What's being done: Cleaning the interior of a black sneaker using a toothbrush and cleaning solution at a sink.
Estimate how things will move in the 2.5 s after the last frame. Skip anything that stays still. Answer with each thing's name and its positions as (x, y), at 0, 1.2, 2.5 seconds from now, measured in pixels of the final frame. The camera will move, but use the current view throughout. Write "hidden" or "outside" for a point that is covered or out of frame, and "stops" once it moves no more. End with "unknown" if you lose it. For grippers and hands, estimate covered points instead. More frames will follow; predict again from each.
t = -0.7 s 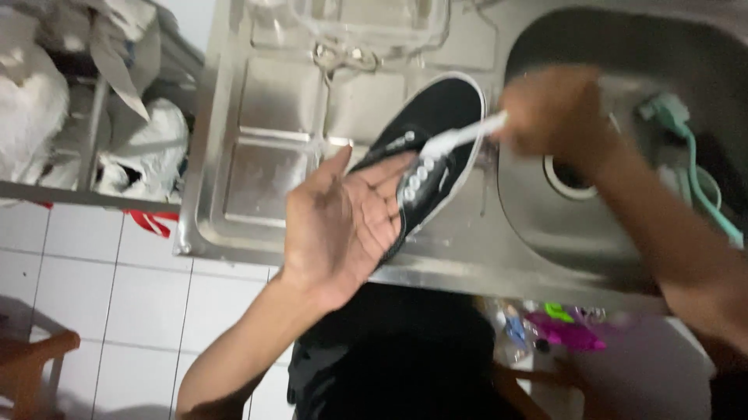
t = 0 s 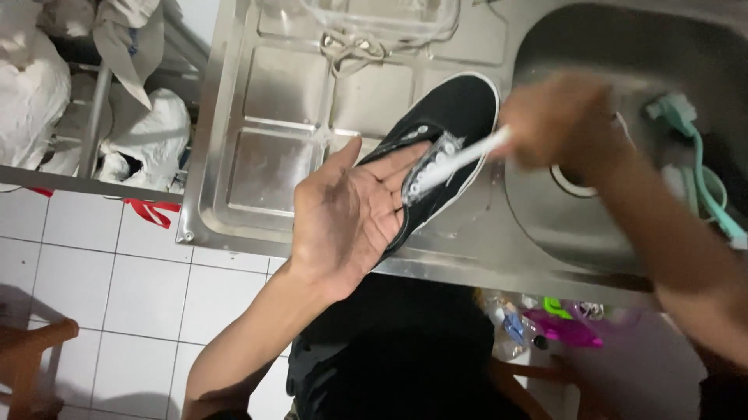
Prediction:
white toothbrush: (465, 156) (457, 152) (474, 143)

